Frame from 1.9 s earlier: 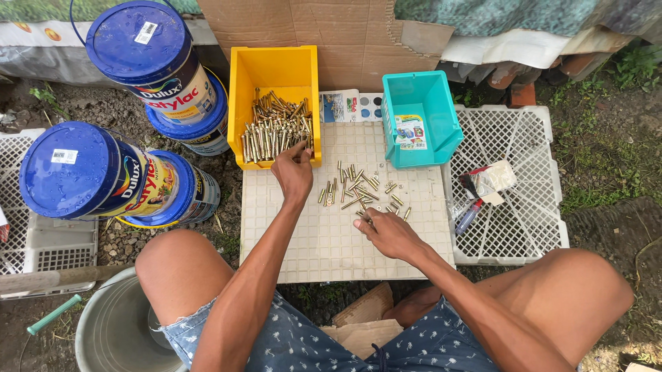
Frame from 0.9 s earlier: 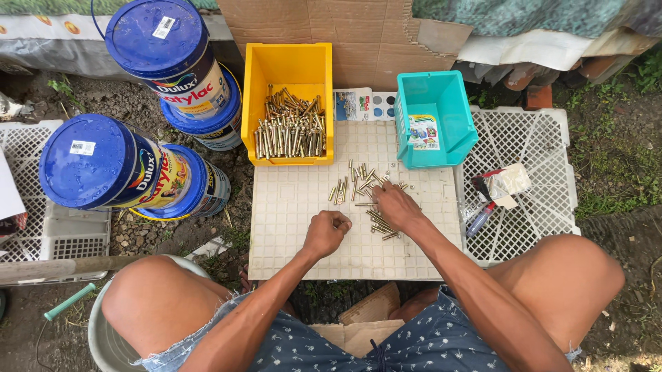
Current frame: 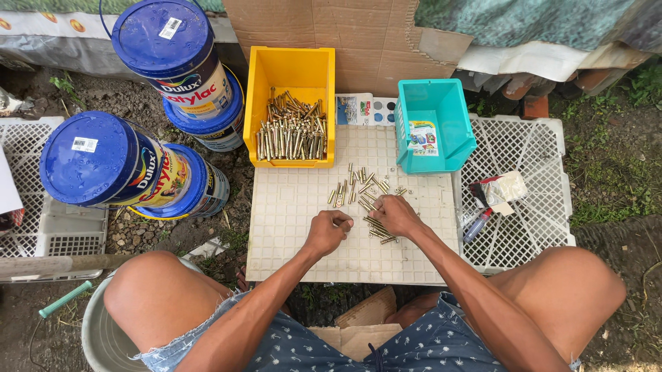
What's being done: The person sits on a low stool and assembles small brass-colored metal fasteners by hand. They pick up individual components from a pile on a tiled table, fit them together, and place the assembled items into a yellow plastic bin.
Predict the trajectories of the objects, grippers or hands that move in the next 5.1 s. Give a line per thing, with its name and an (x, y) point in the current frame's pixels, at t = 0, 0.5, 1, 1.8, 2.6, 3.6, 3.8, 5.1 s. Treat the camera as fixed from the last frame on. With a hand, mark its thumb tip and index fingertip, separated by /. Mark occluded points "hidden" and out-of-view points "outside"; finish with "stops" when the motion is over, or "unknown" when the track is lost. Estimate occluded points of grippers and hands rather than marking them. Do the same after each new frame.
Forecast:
brass threaded bolt: (369, 208) (362, 208) (356, 214) (356, 218) (327, 222) (325, 225) (326, 224) (355, 219)
brass anchor sleeve: (337, 222) (337, 211) (323, 198) (343, 214) (327, 222) (326, 226) (326, 225) hidden
left hand: (351, 225)/(351, 222) (355, 210)/(356, 205) (336, 192)/(341, 192) (356, 214)/(358, 217) (334, 207)/(339, 205) (334, 210)/(338, 208) (334, 210)/(338, 208) (357, 211)/(358, 208)
right hand: (372, 215)/(376, 214) (359, 218)/(361, 215) (358, 228)/(358, 224) (360, 229)/(357, 215) (380, 189)/(376, 187) (375, 186)/(374, 182) (378, 188)/(374, 185) (411, 206)/(412, 206)

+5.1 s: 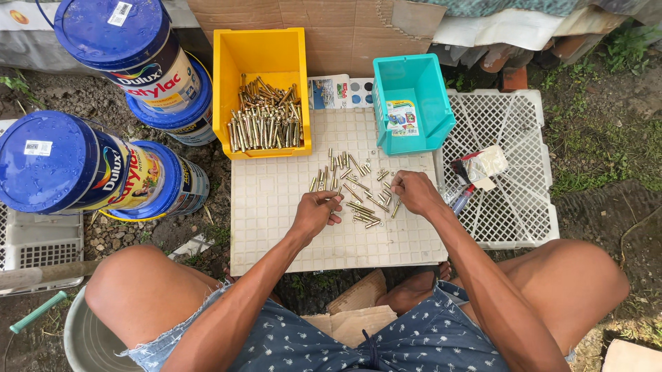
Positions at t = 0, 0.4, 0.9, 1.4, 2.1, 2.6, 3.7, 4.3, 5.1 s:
brass threaded bolt: (335, 208) (333, 208) (338, 200) (347, 203) (349, 206) (347, 208) (340, 203) (333, 207) (335, 208)
brass anchor sleeve: hidden hidden (333, 202) (330, 212) (331, 214) (328, 214) (327, 207) (319, 212) (320, 213)
small metal nut: hidden hidden (380, 198) (353, 190) (354, 199) (352, 201) (348, 198) (340, 201) (341, 204)
left hand: (339, 199)/(340, 196) (337, 199)/(338, 197) (340, 208)/(344, 200) (346, 216)/(351, 206) (346, 219)/(349, 210) (346, 211)/(347, 209) (346, 205)/(347, 201) (336, 210)/(336, 205) (335, 212)/(336, 207)
right hand: (394, 190)/(395, 189) (389, 193)/(387, 193) (379, 202)/(381, 198) (353, 194)/(353, 186) (356, 202)/(353, 199) (355, 199)/(353, 193) (354, 189)/(352, 185) (355, 212)/(356, 212) (346, 207)/(342, 203)

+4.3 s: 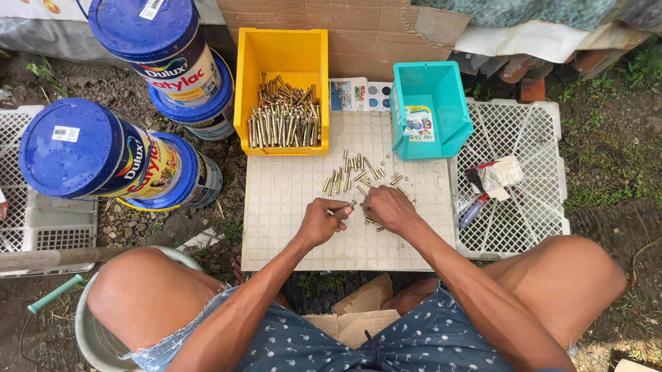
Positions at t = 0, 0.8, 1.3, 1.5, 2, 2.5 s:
brass anchor sleeve: (332, 212) (333, 213) (337, 213) (337, 212) (346, 209) (351, 207)
right hand: (367, 214)/(369, 214) (361, 208)/(357, 204) (359, 204)/(367, 211) (357, 198)/(364, 216) (360, 200)/(363, 203) (363, 198)/(372, 200)

